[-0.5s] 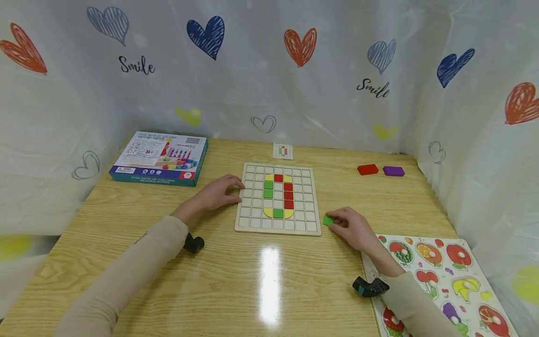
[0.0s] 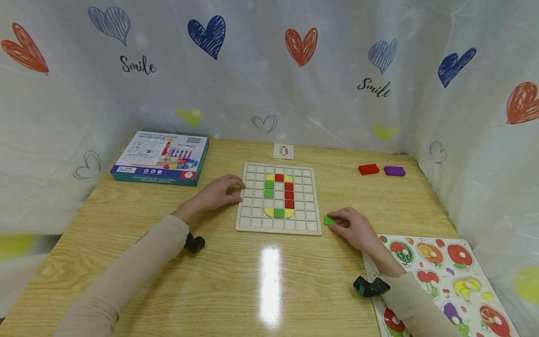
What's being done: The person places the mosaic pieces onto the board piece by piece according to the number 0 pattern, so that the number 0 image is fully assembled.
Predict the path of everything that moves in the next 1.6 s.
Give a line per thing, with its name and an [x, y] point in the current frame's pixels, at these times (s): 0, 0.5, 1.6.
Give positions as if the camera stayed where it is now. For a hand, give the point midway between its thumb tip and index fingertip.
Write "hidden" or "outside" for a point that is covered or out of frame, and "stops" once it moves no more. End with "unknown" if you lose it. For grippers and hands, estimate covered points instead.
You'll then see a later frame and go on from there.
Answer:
green square mosaic tile: [328, 221] [327, 211] [269, 202]
right hand: [328, 221] [326, 211] [269, 202]

